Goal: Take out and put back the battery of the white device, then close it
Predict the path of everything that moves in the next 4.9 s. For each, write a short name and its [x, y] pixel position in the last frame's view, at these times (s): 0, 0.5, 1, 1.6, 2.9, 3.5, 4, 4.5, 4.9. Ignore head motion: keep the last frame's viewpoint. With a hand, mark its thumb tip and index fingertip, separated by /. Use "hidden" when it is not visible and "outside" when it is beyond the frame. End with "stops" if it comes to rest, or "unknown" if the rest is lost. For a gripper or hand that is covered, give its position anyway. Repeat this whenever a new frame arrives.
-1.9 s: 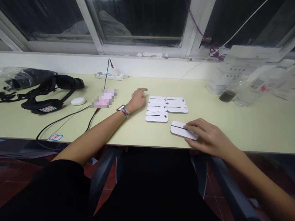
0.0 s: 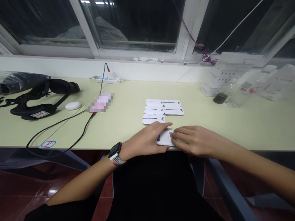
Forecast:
white back cover: [168, 138] [168, 138] [168, 138] [169, 138] [173, 131] [203, 117] stops
black battery: hidden hidden hidden hidden [166, 137] [166, 137] [166, 137] [159, 137] [159, 137]
left hand: [167, 147]/[173, 125] [166, 147]/[174, 126] [166, 147]/[174, 126] [167, 148]/[173, 124] [167, 146]/[172, 120] [159, 145]/[163, 121] [157, 144]/[160, 121] [157, 144]/[159, 121] [156, 145]/[157, 117]
right hand: [179, 142]/[176, 146] [177, 142]/[174, 144] [176, 142]/[173, 144] [175, 148]/[169, 135] [186, 136]/[182, 136] [210, 119]/[218, 107] [193, 119]/[194, 122] [160, 137]/[160, 140] [157, 138]/[158, 140]

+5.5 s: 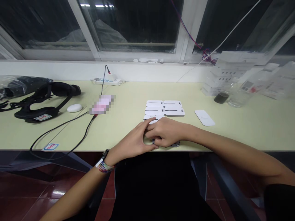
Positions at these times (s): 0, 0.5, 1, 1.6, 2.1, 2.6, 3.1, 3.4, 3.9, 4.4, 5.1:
black battery: [160, 138] [160, 138] [169, 132] [184, 134] [185, 136] [185, 136] [185, 136] [185, 136] [181, 135] [174, 131] [164, 137]
right hand: [157, 140]/[157, 142] [157, 142]/[158, 140] [168, 136]/[165, 131] [191, 139]/[190, 128] [192, 141]/[191, 129] [192, 141]/[190, 129] [192, 141]/[189, 129] [192, 141]/[189, 128] [188, 139]/[185, 123] [175, 135]/[170, 113] [164, 142]/[164, 143]

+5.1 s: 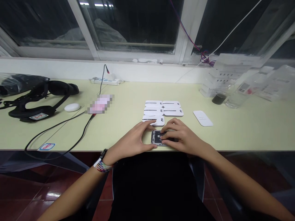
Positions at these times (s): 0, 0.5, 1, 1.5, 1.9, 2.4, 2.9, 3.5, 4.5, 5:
white back cover: [203, 118] [202, 117] [183, 126] [163, 138] [164, 138] [165, 138] [167, 136] [167, 133] [165, 134] hidden
left hand: [157, 145]/[158, 121] [156, 145]/[157, 121] [156, 145]/[158, 121] [156, 146]/[158, 127] [157, 145]/[160, 132] [156, 145]/[162, 133] [157, 143]/[161, 131] [152, 137]/[159, 132] [155, 141]/[164, 132] [154, 136]/[158, 126]
right hand: [163, 142]/[162, 143] [200, 117]/[208, 119] [186, 127]/[182, 128] [168, 147]/[159, 136] [171, 145]/[160, 135] [177, 148]/[168, 135] [180, 140]/[168, 132] [179, 138]/[170, 132] [175, 142]/[166, 132] [176, 137]/[169, 127]

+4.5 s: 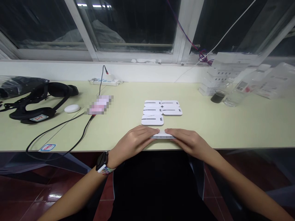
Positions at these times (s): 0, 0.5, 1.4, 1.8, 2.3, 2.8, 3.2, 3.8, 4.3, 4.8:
white pocket Wi-Fi device: [164, 136] [165, 134] [171, 129] [171, 98] [169, 98] [170, 99] [170, 102] stops
white pocket Wi-Fi device: [172, 111] [172, 111] [172, 111] [172, 111] [172, 111] [172, 112] [173, 118] [173, 120] [172, 120] [172, 136]
white pocket Wi-Fi device: [171, 103] [171, 103] [171, 103] [171, 103] [171, 103] [170, 105] [171, 109] stops
left hand: [154, 140]/[163, 131] [153, 136]/[157, 125] [151, 133]/[157, 123] stops
right hand: [174, 141]/[164, 131] [174, 136]/[168, 126] [175, 136]/[167, 127] [171, 100]/[168, 98] [170, 98]/[166, 97] [166, 102]/[163, 99] [168, 107]/[165, 103] [168, 109]/[164, 104] [175, 131]/[169, 122] [178, 143]/[172, 135]

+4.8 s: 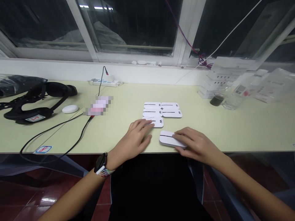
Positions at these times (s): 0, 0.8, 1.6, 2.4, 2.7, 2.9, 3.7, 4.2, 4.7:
white pocket Wi-Fi device: [173, 139] [160, 143] [160, 143] [160, 143] [160, 143] [160, 144] [160, 142] stops
white back cover: hidden [161, 142] [160, 142] [161, 141] [161, 141] [161, 142] [176, 135] [198, 126] [198, 126]
left hand: [150, 136]/[157, 125] [155, 149]/[162, 136] [154, 150]/[163, 128] [153, 150]/[162, 125] [153, 150]/[161, 125] [154, 151]/[162, 125] [154, 151]/[160, 124] [154, 151]/[160, 125] [156, 148]/[160, 123]
right hand: [178, 145]/[172, 137] [177, 149]/[168, 146] [174, 148]/[165, 150] [168, 151]/[163, 139] [168, 150]/[163, 139] [169, 149]/[165, 142] [182, 143]/[179, 135] [198, 128]/[208, 138] [175, 137]/[175, 141]

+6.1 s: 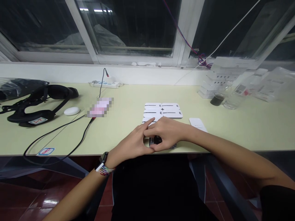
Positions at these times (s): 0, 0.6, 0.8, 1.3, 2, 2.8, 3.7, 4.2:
black battery: [157, 140] [173, 134] [179, 135] [182, 137] [182, 138] [182, 138] [180, 138] [178, 136]
right hand: [154, 144]/[154, 142] [172, 139]/[169, 129] [185, 140]/[182, 127] [188, 142]/[186, 129] [188, 142]/[186, 128] [188, 142]/[185, 128] [187, 142]/[185, 129] [184, 141]/[178, 124]

